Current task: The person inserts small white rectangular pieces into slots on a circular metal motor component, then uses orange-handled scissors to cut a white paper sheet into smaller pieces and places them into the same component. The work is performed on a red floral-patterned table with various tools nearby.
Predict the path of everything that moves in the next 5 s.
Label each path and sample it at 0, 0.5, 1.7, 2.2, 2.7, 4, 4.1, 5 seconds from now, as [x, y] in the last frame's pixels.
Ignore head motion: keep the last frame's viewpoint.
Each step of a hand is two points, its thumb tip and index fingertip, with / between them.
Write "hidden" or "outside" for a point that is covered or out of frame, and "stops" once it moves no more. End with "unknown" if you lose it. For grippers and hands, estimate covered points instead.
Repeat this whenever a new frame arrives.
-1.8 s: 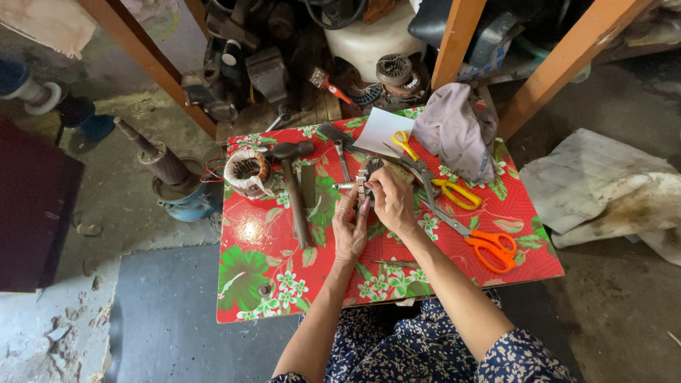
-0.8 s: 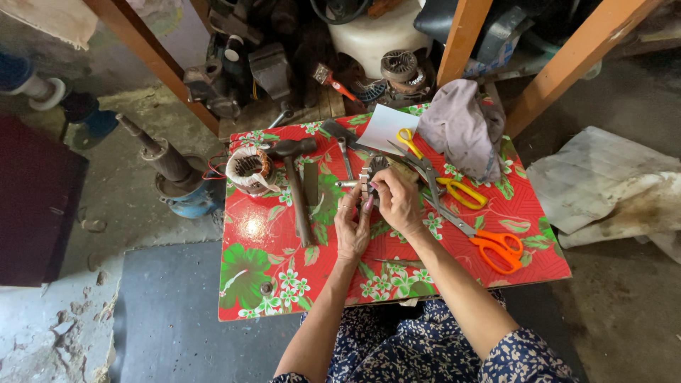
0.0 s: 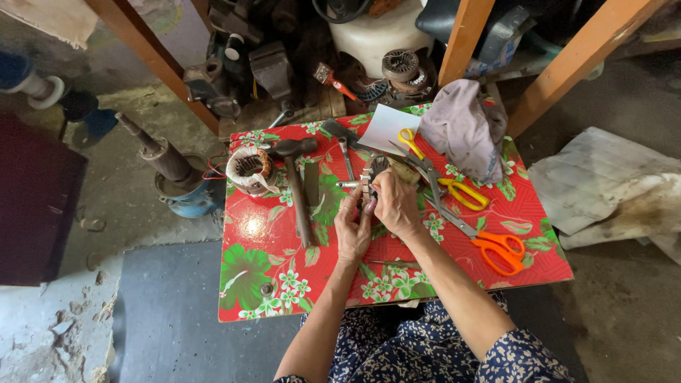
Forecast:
small white insulation piece: [370, 185] [369, 184] hidden hidden [371, 183] [370, 184] [371, 184] [385, 185]
left hand: [370, 203]/[362, 185] [371, 203]/[361, 185] [370, 203]/[362, 185] [371, 202]/[364, 186] [370, 202]/[362, 185] [373, 204]/[362, 184] [373, 203]/[363, 184] [384, 189]/[385, 180]
right hand: [377, 184]/[380, 183] [379, 184]/[376, 177] [375, 183]/[379, 181] [375, 182]/[378, 183] [383, 187]/[378, 182] [375, 177]/[376, 180] [376, 177]/[377, 181] [392, 181]/[390, 187]

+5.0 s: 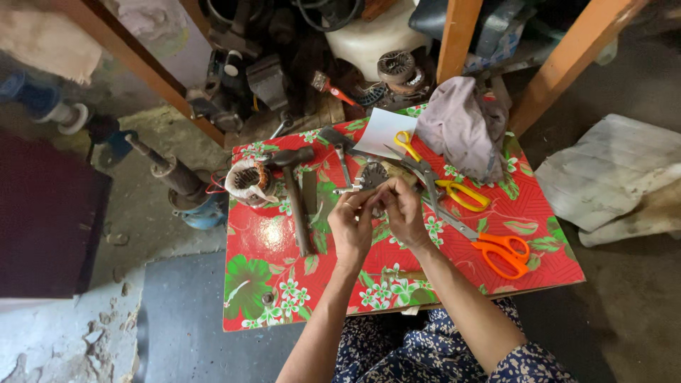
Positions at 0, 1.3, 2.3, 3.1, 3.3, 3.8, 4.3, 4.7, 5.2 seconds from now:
round slotted metal motor stator with shaft: [371, 182] [371, 182] [371, 182] [371, 182] [371, 182] [371, 182] [367, 196] stops
small white insulation piece: [375, 195] [369, 192] [352, 213] [353, 218] [355, 219] [362, 193] [360, 199] stops
left hand: [373, 199]/[374, 190] [367, 195]/[367, 189] [350, 213]/[343, 203] [351, 218]/[351, 217] [354, 221]/[353, 219] [366, 217]/[338, 193] [389, 229]/[358, 183] [381, 219]/[365, 187] [375, 214]/[364, 193]
right hand: [382, 190]/[380, 196] [376, 194]/[372, 191] [355, 221]/[354, 215] [358, 220]/[357, 217] [359, 219]/[358, 219] [370, 188]/[372, 190] [367, 195]/[370, 195] [364, 200]/[367, 198] [370, 201]/[366, 200]

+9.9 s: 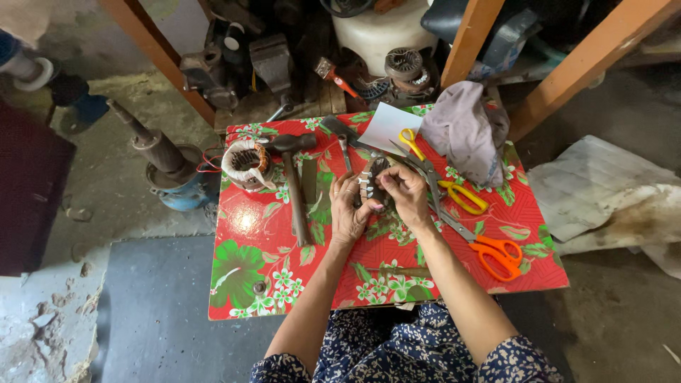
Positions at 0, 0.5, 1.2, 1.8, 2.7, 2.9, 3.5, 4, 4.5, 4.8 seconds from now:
small white insulation piece: hidden [400, 201] [400, 201] [408, 199] [397, 202] [395, 202] [395, 203] [392, 202] [382, 197] [378, 193]
left hand: [385, 203]/[367, 176] [343, 184]/[348, 168] [340, 183]/[340, 169] [380, 219]/[375, 208] [393, 203]/[395, 205] [390, 202]/[390, 207] [392, 203]/[392, 201] [391, 202]/[389, 195] [379, 192]/[379, 191] [368, 187]/[374, 188]
right hand: [382, 176]/[379, 179] [431, 172]/[423, 176] [412, 208]/[406, 196] [413, 193]/[414, 189] [400, 216]/[400, 192] [396, 217]/[398, 192] [399, 211]/[398, 206] [399, 203]/[394, 200] [387, 203]/[385, 197] [381, 195]/[382, 193]

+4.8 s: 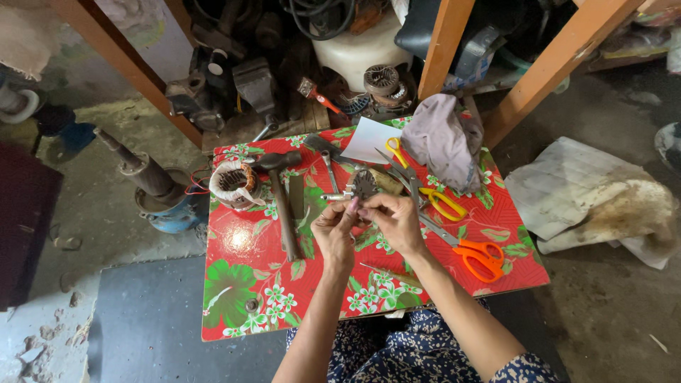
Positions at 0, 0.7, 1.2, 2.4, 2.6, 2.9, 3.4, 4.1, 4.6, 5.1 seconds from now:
round slotted metal motor stator with shaft: [362, 191] [359, 199] [353, 205] stops
small white insulation piece: [359, 207] [359, 184] [351, 194] [350, 197] stops
left hand: [348, 203]/[355, 203] [341, 190]/[338, 183] [350, 194]/[346, 191] [350, 197]/[346, 194] stops
right hand: [362, 210]/[362, 208] [363, 183]/[362, 178] [361, 190]/[360, 190] [357, 198]/[355, 188] [357, 202]/[359, 189] [359, 202]/[358, 194] stops

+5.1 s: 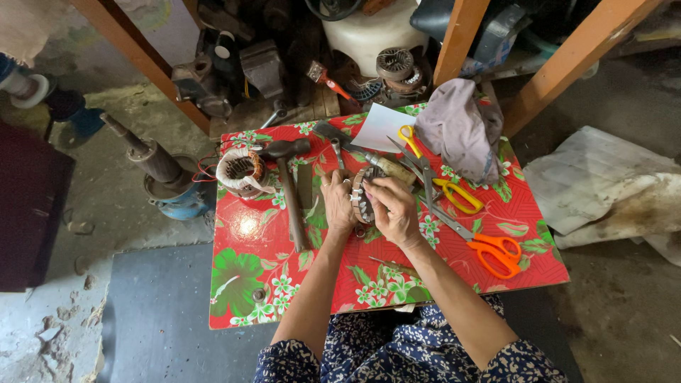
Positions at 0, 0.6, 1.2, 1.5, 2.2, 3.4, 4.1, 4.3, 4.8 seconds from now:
wooden-handled awl: [405, 269] [405, 269] [405, 269] [405, 269] [438, 201] [450, 172] stops
right hand: [368, 191]/[366, 183] [372, 190]/[371, 185] [376, 187]/[376, 184] [411, 169]/[408, 167] [436, 200]/[441, 195] [422, 213]/[412, 201] [398, 212]/[405, 200] stops

